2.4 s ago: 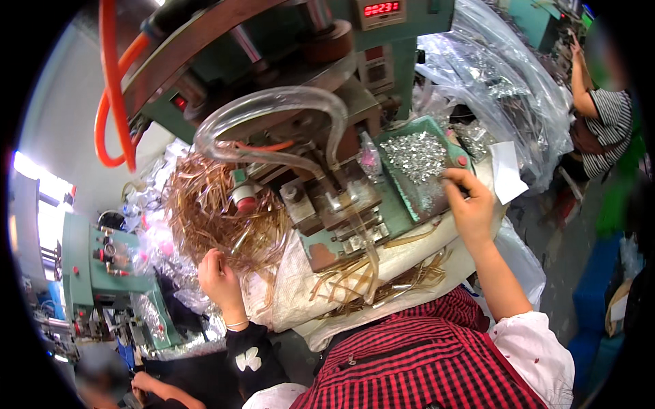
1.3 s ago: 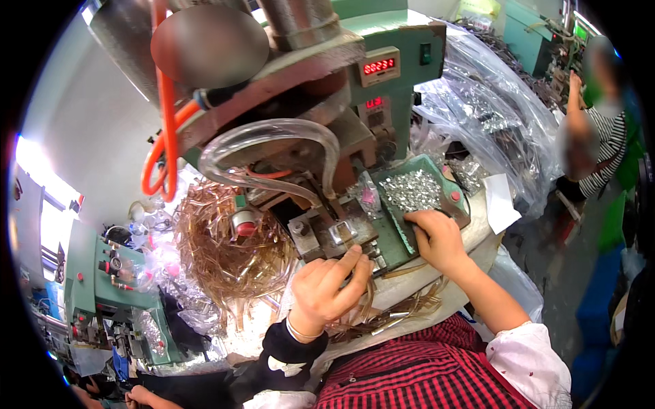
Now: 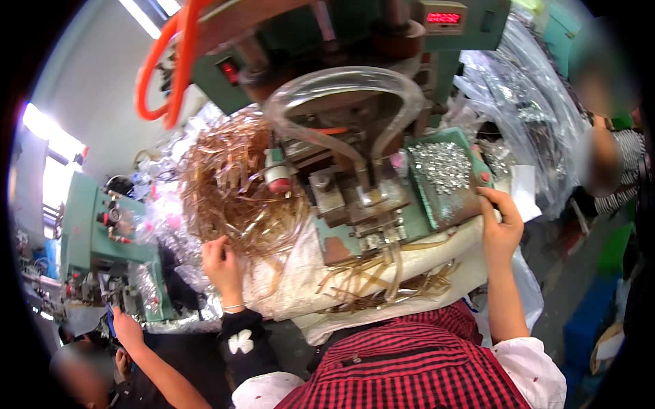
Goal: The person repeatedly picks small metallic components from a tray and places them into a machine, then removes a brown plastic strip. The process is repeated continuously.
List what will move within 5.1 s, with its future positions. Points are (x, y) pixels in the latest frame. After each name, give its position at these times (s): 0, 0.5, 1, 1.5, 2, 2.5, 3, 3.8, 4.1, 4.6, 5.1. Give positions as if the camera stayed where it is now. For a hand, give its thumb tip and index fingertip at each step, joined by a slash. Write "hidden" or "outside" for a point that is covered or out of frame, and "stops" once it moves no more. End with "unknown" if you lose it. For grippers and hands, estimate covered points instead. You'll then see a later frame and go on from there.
translucent brown plastic strip: hidden (292, 216) (397, 266) (386, 258) (395, 258) (395, 258) hidden hidden hidden hidden hidden
translucent brown plastic strip: hidden hidden hidden hidden hidden (269, 211) (373, 255) (425, 236) hidden hidden hidden
translucent brown plastic strip: hidden hidden hidden hidden hidden hidden hidden hidden hidden (222, 220) (314, 195)
left hand: (227, 244)/(226, 240) (275, 230)/(273, 219) (399, 241)/(397, 239) (377, 269)/(385, 257) (217, 235)/(213, 244) (268, 221)/(263, 207) (379, 254)/(377, 251) (284, 272)/(281, 267) (207, 228)/(201, 227) (226, 224)/(226, 223) (306, 213)/(290, 211)
right hand: (483, 202)/(482, 191) (378, 183)/(391, 146) (460, 155)/(476, 125) (457, 192)/(460, 190) (464, 182)/(464, 175) (382, 179)/(390, 151) (385, 218)/(391, 159) (458, 187)/(461, 180) (452, 168)/(450, 159) (400, 179)/(412, 148) (383, 212)/(388, 163)

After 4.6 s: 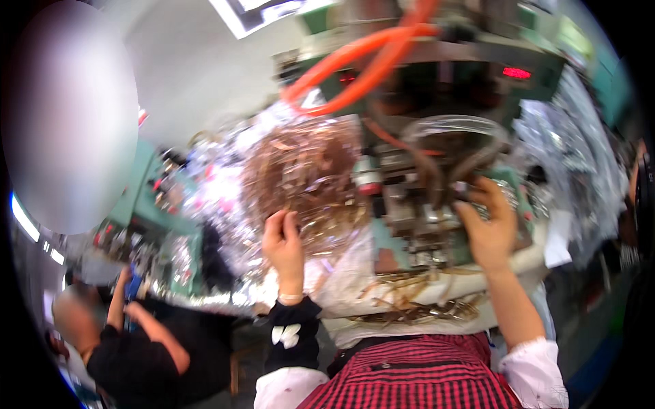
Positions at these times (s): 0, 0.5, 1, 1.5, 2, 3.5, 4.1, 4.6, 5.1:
translucent brown plastic strip: (288, 211) (408, 202) (447, 272) (452, 273) (452, 273) hidden hidden hidden hidden
translucent brown plastic strip: hidden hidden hidden hidden hidden (458, 255) (455, 268) stops
left hand: (289, 216)/(289, 214) (391, 216)/(380, 212) (453, 256)/(453, 255) (359, 279)/(363, 272) (288, 238)/(280, 233) (448, 274)/(454, 267) (375, 292)/(373, 284) (304, 207)/(302, 203) (356, 233)/(357, 223)
right hand: (459, 206)/(474, 180) (445, 231)/(457, 190) (516, 219)/(514, 209) (505, 225)/(509, 223) (505, 224)/(506, 217) (517, 202)/(519, 189) (501, 228)/(506, 224) (502, 226)/(504, 220) (441, 206)/(451, 179)

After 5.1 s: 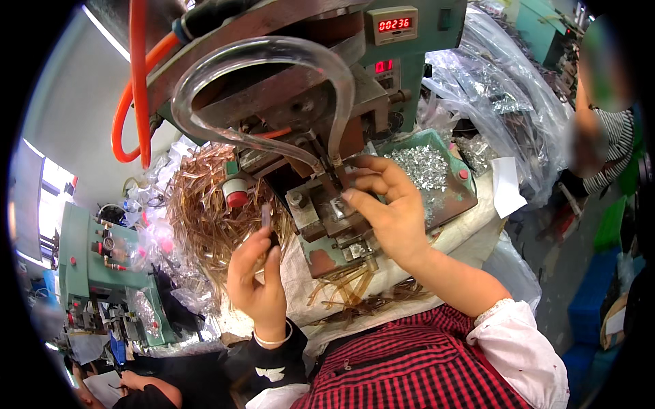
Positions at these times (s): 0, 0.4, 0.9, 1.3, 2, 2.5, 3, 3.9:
translucent brown plastic strip: (266, 221) (370, 271) (400, 241) (422, 218) hidden hidden hidden hidden
translucent brown plastic strip: hidden hidden hidden hidden (265, 232) (341, 244) (374, 236) (428, 222)
left hand: (270, 249)/(266, 240) (376, 255)/(375, 250) (367, 268)/(370, 253) (238, 234)/(229, 234) (252, 239)/(250, 234) (342, 250)/(335, 245) (364, 255)/(364, 248) (233, 246)/(229, 245)
right hand: (348, 196)/(354, 164) (400, 180)/(403, 138) (436, 198)/(436, 193) (433, 167)/(432, 157) (367, 188)/(375, 160) (362, 222)/(359, 172) (430, 202)/(431, 193) (455, 183)/(453, 174)

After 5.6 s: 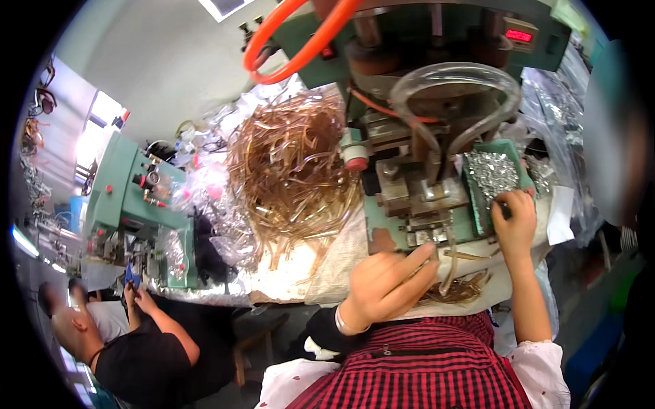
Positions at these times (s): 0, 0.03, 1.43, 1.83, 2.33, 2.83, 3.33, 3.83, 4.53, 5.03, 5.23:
translucent brown plastic strip: hidden hidden (434, 238) (449, 256) (448, 254) (448, 254) (448, 254) hidden hidden hidden hidden
translucent brown plastic strip: hidden hidden hidden hidden hidden hidden (323, 201) (449, 256) stops
left hand: (411, 264)/(420, 251) (392, 264)/(400, 253) (415, 244)/(415, 238) (447, 230)/(446, 229) (350, 257)/(350, 248) (310, 197)/(307, 192) (317, 210)/(312, 203) (445, 237)/(448, 236) (333, 243)/(333, 237) (298, 205)/(294, 197) (312, 198)/(314, 187)
right hand: (496, 204)/(498, 200) (498, 202)/(500, 198) (439, 197)/(451, 151) (505, 190)/(509, 176) (495, 202)/(498, 199) (496, 201)/(498, 193) (436, 179)/(445, 156) (491, 173)/(504, 141) (502, 200)/(503, 195) (501, 202)/(501, 195) (459, 181)/(459, 168)

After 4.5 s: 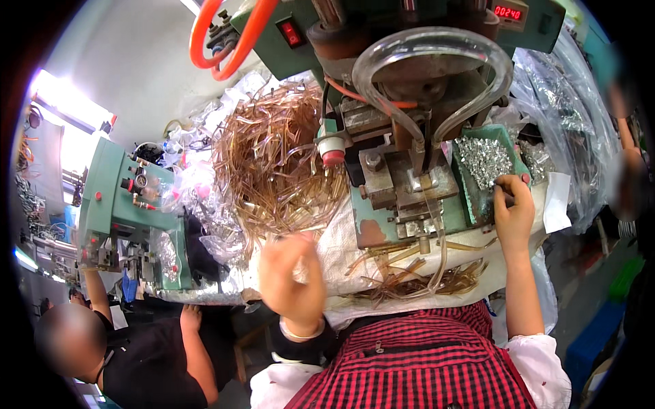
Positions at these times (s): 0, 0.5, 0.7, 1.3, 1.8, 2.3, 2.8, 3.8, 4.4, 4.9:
translucent brown plastic strip: hidden hidden (301, 181) (403, 240) (431, 254) (440, 251) (440, 251) hidden hidden hidden
translucent brown plastic strip: hidden hidden hidden hidden hidden hidden hidden (412, 254) (430, 241) (436, 242)
left hand: (318, 241)/(317, 235) (284, 201)/(280, 194) (298, 193)/(300, 182) (405, 243)/(400, 234) (435, 230)/(439, 231) (289, 234)/(287, 228) (282, 208)/(281, 202) (411, 262)/(408, 250) (438, 266)/(438, 257) (443, 250)/(446, 246)
right hand: (498, 187)/(499, 182) (497, 190)/(496, 183) (450, 170)/(450, 156) (425, 191)/(435, 144) (498, 191)/(502, 181) (498, 183)/(500, 177) (491, 188)/(490, 178) (474, 188)/(474, 159) (481, 187)/(470, 171) (487, 196)/(489, 189)

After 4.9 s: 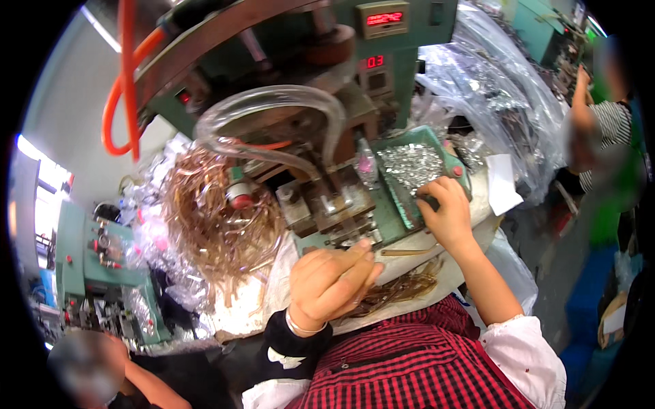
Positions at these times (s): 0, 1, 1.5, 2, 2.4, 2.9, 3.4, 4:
translucent brown plastic strip: hidden (247, 248) (233, 237) (232, 199) (361, 266) (359, 251) (363, 263) (363, 263)
left hand: (375, 261)/(373, 257) (251, 247)/(249, 241) (229, 227)/(231, 213) (231, 207)/(234, 199) (363, 244)/(366, 237) (365, 248)/(367, 237) (231, 245)/(228, 241) (235, 232)/(229, 220)
right hand: (424, 199)/(424, 191) (444, 189)/(443, 186) (342, 192)/(348, 163) (337, 202)/(340, 162) (425, 198)/(418, 187) (423, 196)/(423, 190) (417, 174)/(416, 168) (353, 188)/(357, 163)

